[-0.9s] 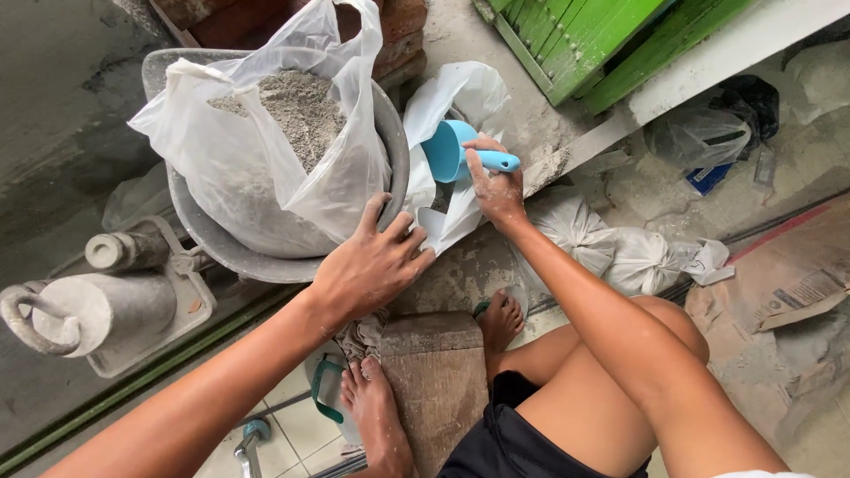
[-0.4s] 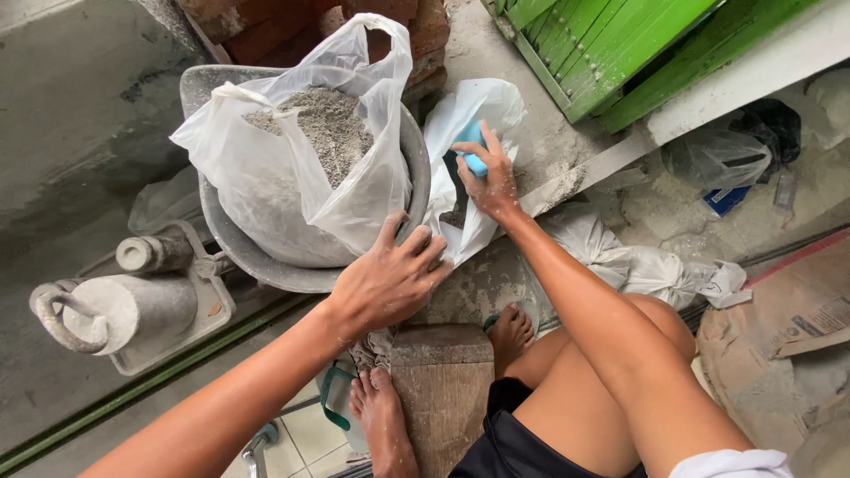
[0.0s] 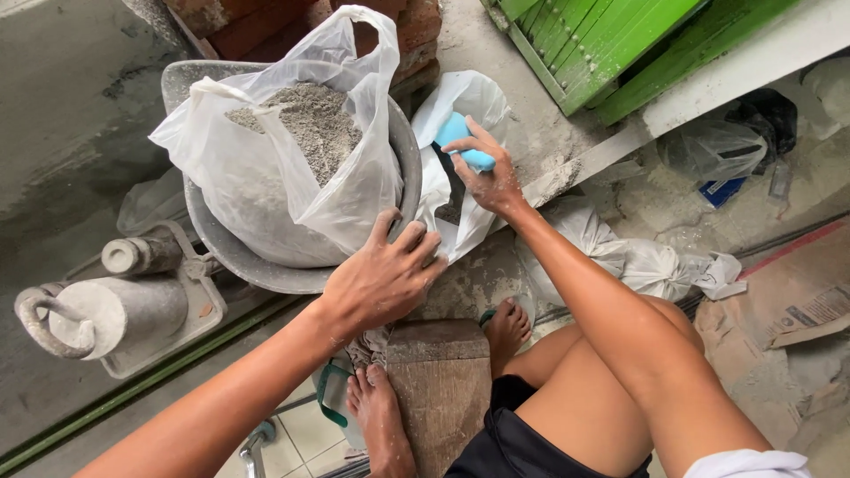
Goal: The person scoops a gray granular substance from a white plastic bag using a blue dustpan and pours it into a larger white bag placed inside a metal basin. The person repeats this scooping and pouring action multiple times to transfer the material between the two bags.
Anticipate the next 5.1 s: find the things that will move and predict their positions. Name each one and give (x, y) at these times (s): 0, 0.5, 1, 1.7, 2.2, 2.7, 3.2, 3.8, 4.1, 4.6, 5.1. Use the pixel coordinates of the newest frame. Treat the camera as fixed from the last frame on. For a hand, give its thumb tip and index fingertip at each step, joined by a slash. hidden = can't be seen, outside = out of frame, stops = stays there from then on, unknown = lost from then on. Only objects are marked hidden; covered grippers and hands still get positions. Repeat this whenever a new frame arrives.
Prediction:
blue plastic scoop: (460, 139) (478, 146) (474, 170) (516, 141) (582, 68) (444, 81) (352, 170) (405, 106) (571, 50) (467, 159) (465, 156)
large translucent white plastic bag of gray powder: (292, 153) (292, 153) (292, 153) (292, 153) (292, 153) (322, 165) (306, 196) (289, 155) stops
left hand: (417, 275)/(427, 264) (420, 275)/(423, 261) (418, 277)/(421, 264) (427, 271)/(429, 257) (342, 179)/(310, 120) (315, 129)/(277, 86) (204, 211)/(202, 200) (51, 135)/(77, 165) (420, 192)/(419, 185) (423, 250)/(426, 250) (426, 243)/(429, 249)
right hand: (454, 158)/(445, 150) (511, 139)/(504, 130) (488, 168)/(483, 161) (581, 139)/(565, 132) (718, 109)/(659, 86) (564, 112)/(533, 80) (405, 195)/(394, 159) (499, 174)/(490, 115) (677, 89)/(661, 41) (466, 161)/(460, 146) (462, 159)/(456, 149)

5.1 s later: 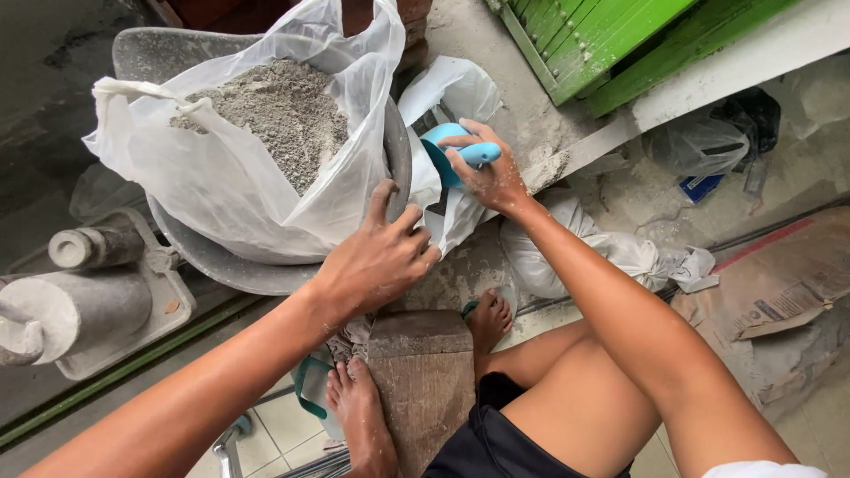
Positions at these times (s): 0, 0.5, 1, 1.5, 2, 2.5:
blue plastic scoop: (450, 150) (436, 120) (430, 113) (452, 103) (435, 119) (478, 102)
right hand: (447, 153)/(441, 141) (433, 104)/(434, 88) (423, 124)/(417, 108) (463, 88)/(464, 76) (438, 115)/(430, 104) (524, 93)/(518, 82)

